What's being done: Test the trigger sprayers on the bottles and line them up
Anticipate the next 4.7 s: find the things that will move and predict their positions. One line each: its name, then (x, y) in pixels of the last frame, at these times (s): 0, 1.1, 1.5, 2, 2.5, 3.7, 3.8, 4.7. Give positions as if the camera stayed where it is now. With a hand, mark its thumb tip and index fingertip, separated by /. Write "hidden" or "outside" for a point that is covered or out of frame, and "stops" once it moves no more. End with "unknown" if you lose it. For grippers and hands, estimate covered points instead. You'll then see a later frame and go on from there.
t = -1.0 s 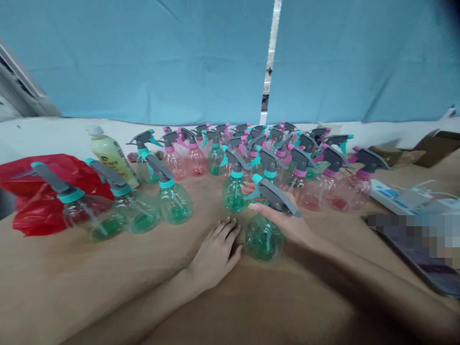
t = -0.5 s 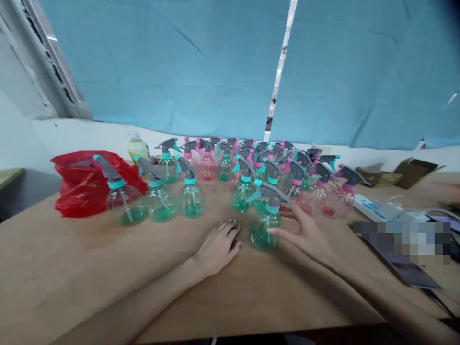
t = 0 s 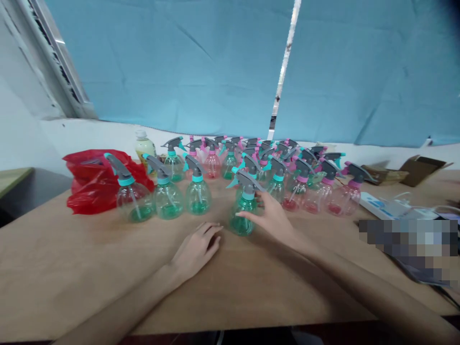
green spray bottle with grey trigger head: (244, 210) (226, 188) stops
green spray bottle with grey trigger head: (249, 178) (249, 178) (249, 178) (249, 186) (251, 187) (260, 200) (263, 202) (263, 203)
right hand: (240, 214)/(250, 195) (220, 190)/(233, 175) (253, 195)/(254, 187) (249, 187)/(257, 175) (245, 188)/(254, 177) (253, 206)/(262, 193) (255, 208)/(262, 193) (255, 189)/(252, 177)

